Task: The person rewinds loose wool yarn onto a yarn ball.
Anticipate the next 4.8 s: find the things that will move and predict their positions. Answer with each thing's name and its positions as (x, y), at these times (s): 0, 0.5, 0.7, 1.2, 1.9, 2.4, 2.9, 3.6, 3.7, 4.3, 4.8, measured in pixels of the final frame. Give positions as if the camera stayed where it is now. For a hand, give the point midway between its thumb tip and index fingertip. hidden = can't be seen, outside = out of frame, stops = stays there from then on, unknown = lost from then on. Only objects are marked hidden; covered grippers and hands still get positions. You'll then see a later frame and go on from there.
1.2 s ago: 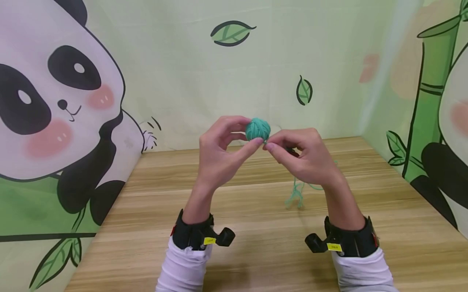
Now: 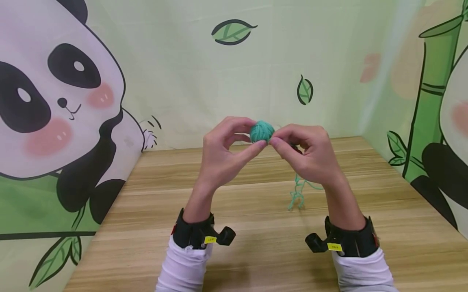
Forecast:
teal yarn ball: (262, 133) (262, 134) (263, 135) (268, 142) (273, 149) (274, 152) (272, 149) (268, 144) (268, 143) (265, 139) (263, 136)
left hand: (256, 137) (256, 138) (257, 138) (262, 145) (264, 152) (264, 154) (262, 151) (259, 145) (259, 144) (254, 140) (254, 138)
right hand: (267, 144) (267, 144) (269, 141) (272, 137) (273, 137) (271, 138) (267, 138) (265, 142) (265, 143) (262, 149) (261, 154)

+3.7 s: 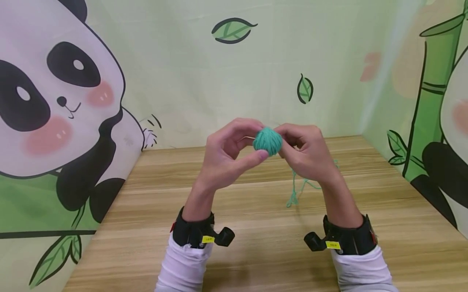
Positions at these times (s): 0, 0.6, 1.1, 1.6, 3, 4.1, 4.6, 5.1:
teal yarn ball: (268, 142) (265, 138) (263, 135) (258, 130) (264, 135) (270, 145) (276, 155) (277, 155)
loose teal yarn strand: (295, 193) (293, 193) (292, 192) (296, 189) (304, 188) (306, 193) stops
left hand: (259, 144) (254, 139) (254, 137) (252, 132) (259, 139) (263, 146) (267, 157) (266, 156)
right hand: (265, 142) (262, 148) (261, 153) (260, 155) (273, 138) (274, 138) (271, 146) (273, 139)

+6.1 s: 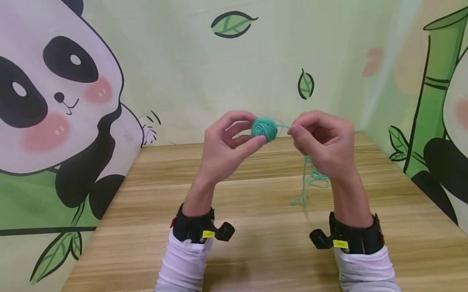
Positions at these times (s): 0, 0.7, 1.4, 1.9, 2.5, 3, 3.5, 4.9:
teal yarn ball: (264, 130) (272, 138) (278, 148) (269, 133) (261, 123) (263, 128) (264, 128) (275, 148)
left hand: (255, 132) (263, 140) (266, 149) (259, 135) (253, 127) (256, 131) (256, 132) (263, 148)
right hand: (285, 134) (284, 131) (271, 132) (268, 144) (260, 149) (267, 144) (267, 143) (271, 135)

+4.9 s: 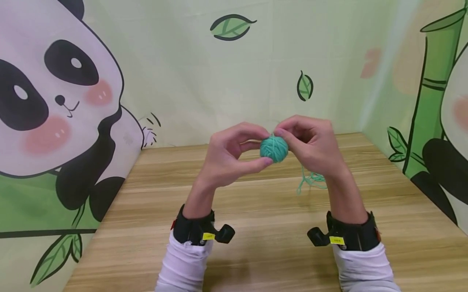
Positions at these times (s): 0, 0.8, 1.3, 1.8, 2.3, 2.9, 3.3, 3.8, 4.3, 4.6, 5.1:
teal yarn ball: (273, 149) (263, 133) (259, 128) (264, 132) (271, 145) (273, 148) (275, 151) (272, 148) (268, 141) (265, 136) (259, 128)
left hand: (262, 150) (253, 135) (251, 131) (256, 136) (262, 147) (264, 149) (264, 152) (261, 148) (257, 142) (254, 137) (250, 132)
right hand: (270, 136) (264, 150) (260, 154) (267, 145) (272, 139) (273, 137) (272, 137) (268, 140) (265, 144) (263, 148) (259, 155)

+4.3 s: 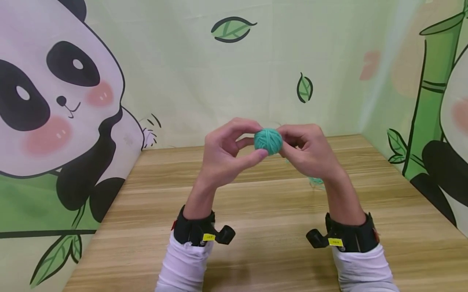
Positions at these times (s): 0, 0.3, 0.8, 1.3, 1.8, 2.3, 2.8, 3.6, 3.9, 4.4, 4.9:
teal yarn ball: (268, 142) (265, 137) (259, 129) (260, 129) (265, 133) (270, 140) (273, 145) (275, 149) (275, 149) (275, 151) (276, 154)
left hand: (257, 143) (255, 139) (250, 133) (251, 133) (257, 137) (262, 143) (264, 147) (264, 151) stops
right hand: (265, 145) (263, 149) (259, 156) (263, 153) (269, 145) (274, 139) (273, 137) stops

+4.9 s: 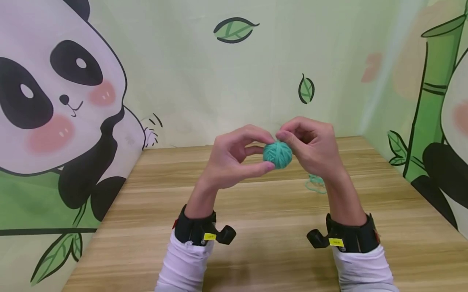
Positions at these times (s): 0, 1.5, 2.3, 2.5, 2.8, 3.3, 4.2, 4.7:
teal yarn ball: (278, 155) (259, 125) (259, 125) (260, 126) (261, 126) (261, 126) (260, 126) (268, 136)
loose teal yarn strand: (316, 182) (311, 188) (309, 188) (306, 186) (306, 187) (304, 187) stops
left hand: (265, 154) (249, 130) (250, 130) (251, 130) (252, 131) (252, 131) (253, 131) (260, 139)
right hand: (273, 139) (262, 155) (263, 156) (263, 153) (265, 153) (264, 153) (266, 152) (274, 144)

